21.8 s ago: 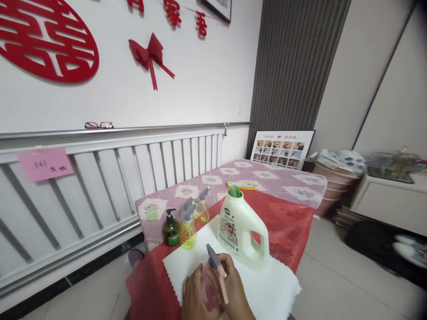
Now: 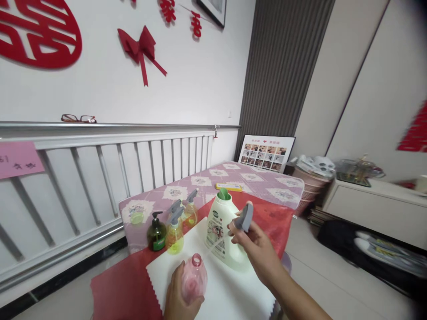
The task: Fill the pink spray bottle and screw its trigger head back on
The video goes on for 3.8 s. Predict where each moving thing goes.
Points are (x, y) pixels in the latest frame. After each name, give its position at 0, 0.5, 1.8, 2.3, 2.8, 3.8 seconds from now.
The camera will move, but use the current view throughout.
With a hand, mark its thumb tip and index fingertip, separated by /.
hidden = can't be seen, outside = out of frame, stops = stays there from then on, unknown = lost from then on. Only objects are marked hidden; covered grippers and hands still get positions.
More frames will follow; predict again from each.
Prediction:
grey and pink trigger spray head: (244, 220) (211, 222) (205, 235) (204, 245) (200, 254) (201, 253)
left hand: (192, 295)/(181, 264) (194, 299)/(182, 265) (195, 302)/(186, 264) (195, 303)/(186, 265) (197, 304)/(188, 266) (199, 296)/(188, 264)
right hand: (231, 228)/(231, 226) (205, 233)/(205, 233) (201, 248)/(200, 252) (198, 260)/(198, 260) (195, 268)/(194, 265) (198, 268)/(194, 259)

